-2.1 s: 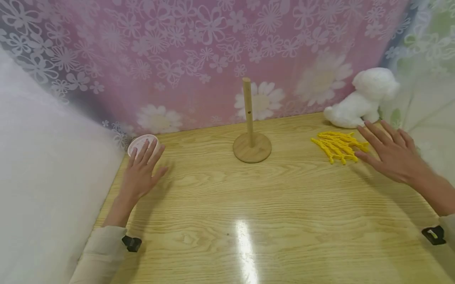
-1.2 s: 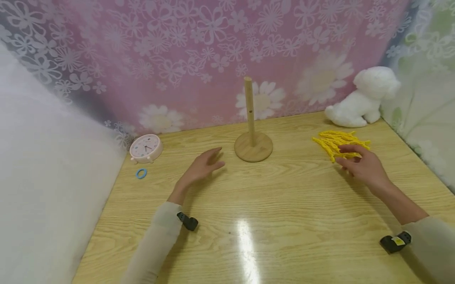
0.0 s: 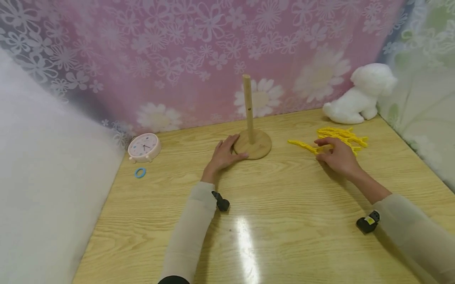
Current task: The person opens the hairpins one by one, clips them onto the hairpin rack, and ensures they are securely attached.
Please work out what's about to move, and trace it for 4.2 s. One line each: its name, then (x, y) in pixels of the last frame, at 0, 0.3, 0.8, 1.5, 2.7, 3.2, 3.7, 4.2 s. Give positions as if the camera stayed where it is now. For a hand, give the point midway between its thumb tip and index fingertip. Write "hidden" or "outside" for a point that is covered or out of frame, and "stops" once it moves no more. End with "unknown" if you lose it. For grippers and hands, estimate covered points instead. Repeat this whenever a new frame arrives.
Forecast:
yellow branch-shaped hairpin: (304, 146) (304, 145) (302, 140) (276, 133) (254, 141) stops
right hand: (319, 149) (319, 150) (318, 140) (295, 134) (270, 138) stops

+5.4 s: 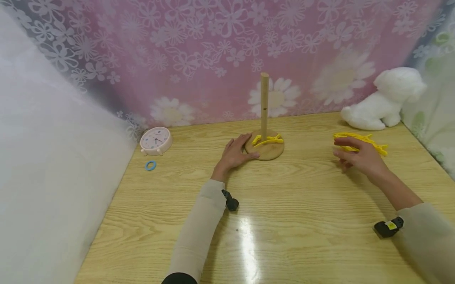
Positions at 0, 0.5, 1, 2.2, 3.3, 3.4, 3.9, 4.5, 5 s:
yellow branch-shaped hairpin: (351, 151) (351, 151) (350, 151) (327, 153) (296, 132) (294, 130) (278, 131) (268, 133) (267, 135)
right hand: (337, 146) (356, 154) (361, 158) (344, 155) (314, 134) (312, 133) (295, 134) (286, 135) (284, 135)

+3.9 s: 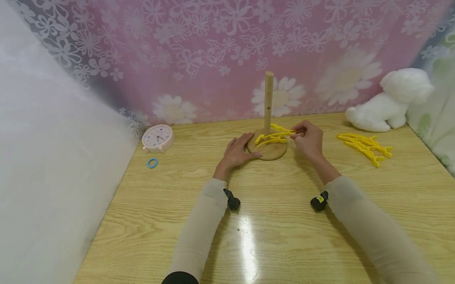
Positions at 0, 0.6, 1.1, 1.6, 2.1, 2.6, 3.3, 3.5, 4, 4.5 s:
yellow branch-shaped hairpin: (282, 131) (271, 133) stops
right hand: (299, 134) (289, 135) (288, 135) (287, 134) (286, 132) (288, 134) (324, 138) (338, 141) (370, 148) (378, 157)

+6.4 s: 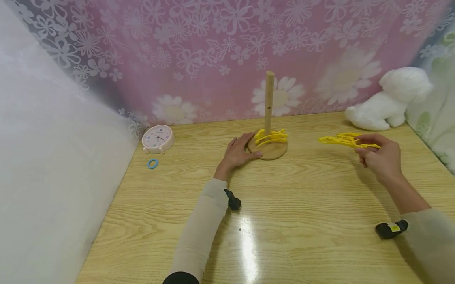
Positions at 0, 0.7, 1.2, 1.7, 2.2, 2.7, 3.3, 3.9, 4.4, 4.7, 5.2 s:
yellow branch-shaped hairpin: (340, 141) (306, 132) (288, 129) (275, 128) (272, 129) stops
right hand: (359, 144) (323, 135) (304, 130) (291, 130) (287, 130) (287, 129) (288, 126) (305, 128) (337, 135) (359, 138) (370, 144)

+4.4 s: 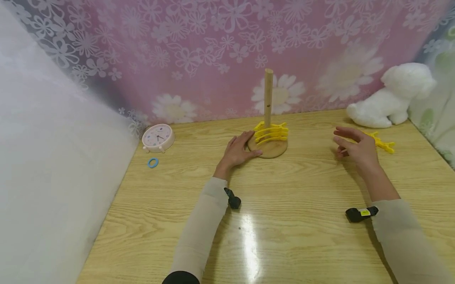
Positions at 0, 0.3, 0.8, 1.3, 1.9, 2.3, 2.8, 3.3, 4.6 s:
yellow branch-shaped hairpin: (359, 141) (359, 141) (359, 141) (346, 144) (340, 145) (340, 144) (327, 129) (301, 122) (271, 123)
right hand: (338, 133) (360, 136) (372, 142) (360, 147) (354, 151) (359, 146) (346, 130) (321, 124) (291, 123)

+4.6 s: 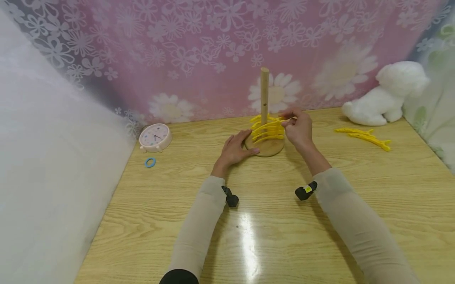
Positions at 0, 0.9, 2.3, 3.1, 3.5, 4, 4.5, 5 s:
yellow branch-shaped hairpin: (370, 140) (370, 140) (370, 140) (370, 140) (370, 140) (368, 138) (368, 138) (358, 141)
right hand: (287, 121) (285, 120) (295, 121) (356, 129) (380, 135) (386, 142) (386, 142) (379, 138)

